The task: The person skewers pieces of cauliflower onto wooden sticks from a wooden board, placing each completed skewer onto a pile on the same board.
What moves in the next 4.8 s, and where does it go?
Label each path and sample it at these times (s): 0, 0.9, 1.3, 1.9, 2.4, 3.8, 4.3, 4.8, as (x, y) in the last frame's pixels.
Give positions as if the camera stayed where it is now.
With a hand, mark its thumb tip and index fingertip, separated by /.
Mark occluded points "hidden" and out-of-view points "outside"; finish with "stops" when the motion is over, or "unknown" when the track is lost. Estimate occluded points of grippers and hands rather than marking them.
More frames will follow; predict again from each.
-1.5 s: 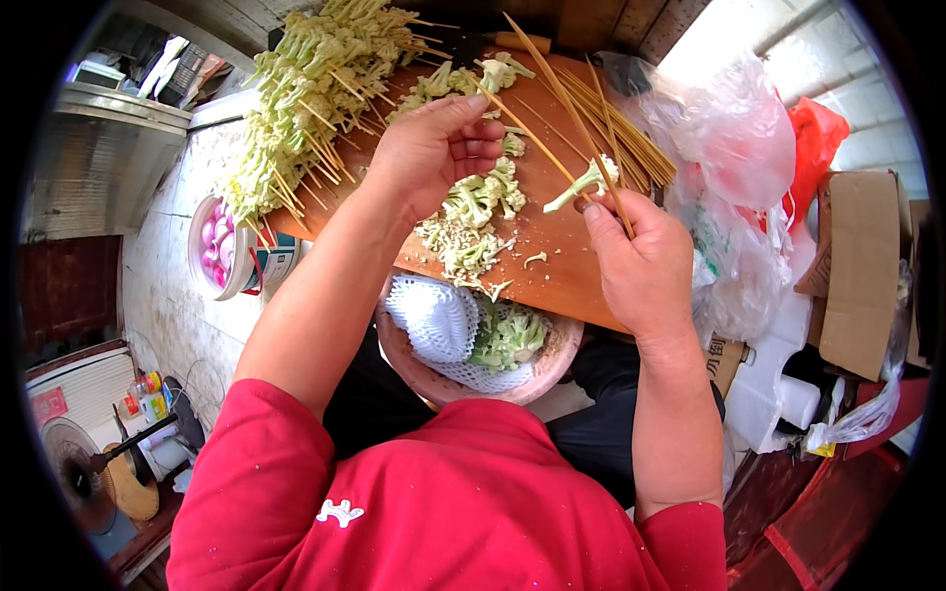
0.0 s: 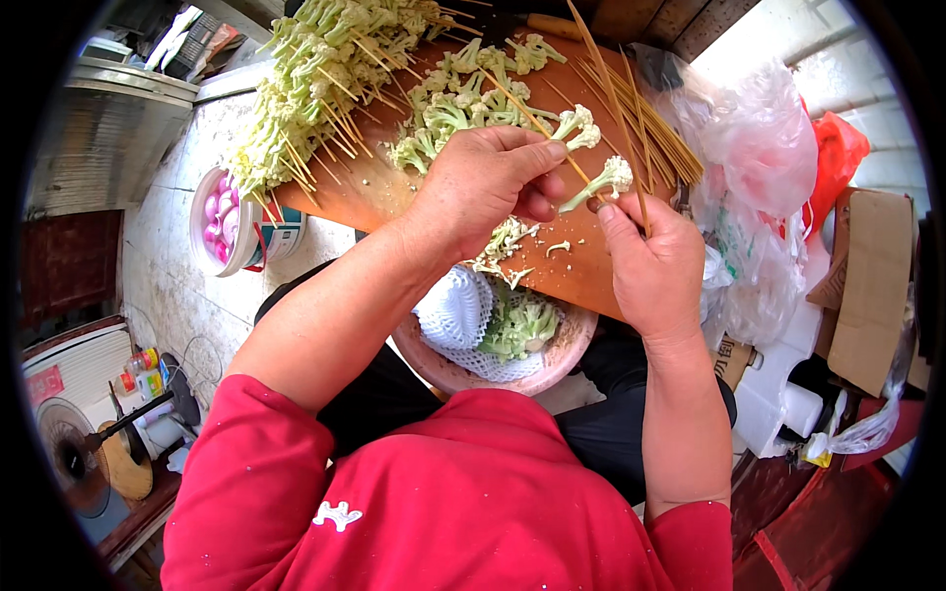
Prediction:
wooden skewer with cauliflower: (572, 163) (596, 133) (576, 148) (557, 141) (557, 145) (597, 119) (572, 138) (550, 143)
small bunch of bare wooden sticks: (613, 103) (653, 117) (610, 115) (612, 111) (610, 118) (687, 96) (632, 108) (599, 113)
long-stemmed cauliflower floret: (573, 129) (616, 136) (593, 154) (587, 156) (588, 164) (622, 137) (596, 153) (577, 156)
broad cauliflower floret: hidden hidden (519, 67) (486, 47) (490, 53) (594, 96) (566, 113) (544, 122)
left hand: (563, 154)/(564, 165) (505, 155)/(504, 145) (500, 80)/(504, 77) (459, 55)/(474, 59) (468, 63)/(478, 63) (525, 108)/(517, 100) (531, 182)/(539, 163) (485, 85)/(492, 89)
right hand: (607, 211)/(607, 217) (637, 193)/(634, 207) (623, 207)/(631, 230) (614, 213)/(607, 208) (613, 218)/(615, 227) (633, 190)/(624, 186) (619, 206)/(616, 215) (600, 208)/(597, 213)

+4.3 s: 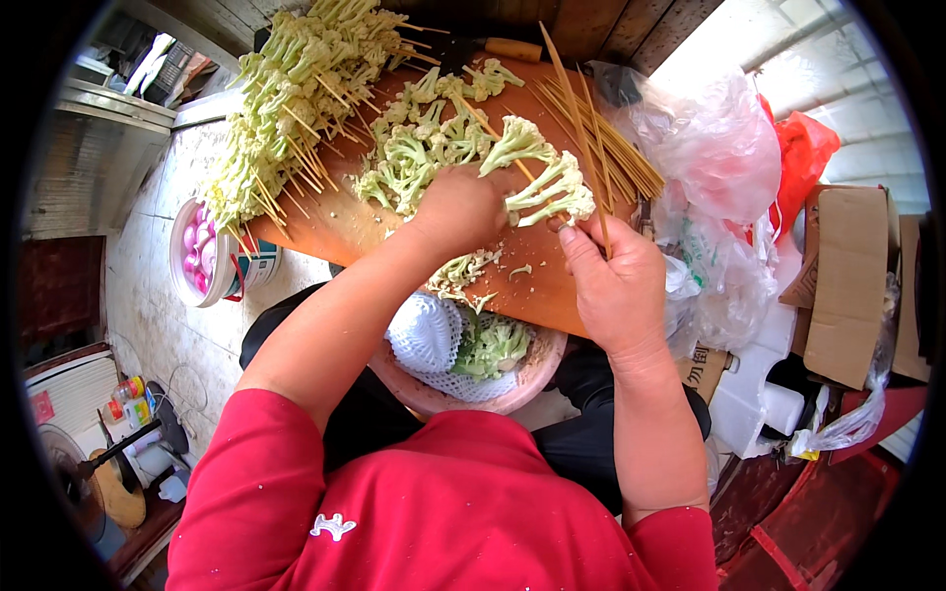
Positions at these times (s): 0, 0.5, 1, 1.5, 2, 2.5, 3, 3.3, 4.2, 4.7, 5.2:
wooden skewer with cauliflower: (522, 167) (502, 173) (496, 175) (502, 182) (501, 187) (504, 177) (501, 177) (499, 179) (501, 175) (522, 154) (503, 171)
small bunch of bare wooden sticks: (581, 133) (549, 140) (546, 146) (550, 151) (557, 143) (584, 135) (599, 136) (587, 136) (587, 134) (628, 130) (593, 133)
long-stemmed cauliflower floret: (547, 180) (529, 184) (528, 189) (533, 194) (527, 197) (533, 190) (525, 187) (531, 182) (529, 181) (548, 169) (528, 183)
broad cauliflower floret: (516, 143) (496, 152) (494, 158) (500, 164) (498, 166) (507, 155) (502, 150) (496, 154) (497, 151) (520, 134) (498, 149)
cauliflower floret: hidden (457, 112) (420, 89) (442, 97) (478, 139) (480, 129) (477, 125) (472, 127) (474, 125) (499, 100) (475, 120)
small cauliflower floret: hidden hidden hidden hidden hidden hidden hidden hidden hidden (472, 214) (485, 198)
left hand: (491, 208)/(499, 188) (439, 119)/(446, 122) (399, 100)/(413, 104) (422, 109)/(430, 113) (457, 142)/(464, 146) (480, 154)/(476, 135) (483, 157)/(483, 136) (514, 199)/(516, 171) (515, 217)/(508, 160) (450, 222)/(456, 212) (461, 202)/(463, 196)
right hand: (570, 231)/(569, 239) (552, 235)/(551, 238) (553, 237)/(551, 235) (559, 244)/(560, 246) (549, 243)/(547, 251) (548, 239)/(537, 240) (542, 236)/(530, 240) (543, 236)/(532, 236) (543, 234)/(537, 234) (563, 223)/(555, 218) (547, 234)/(541, 236)

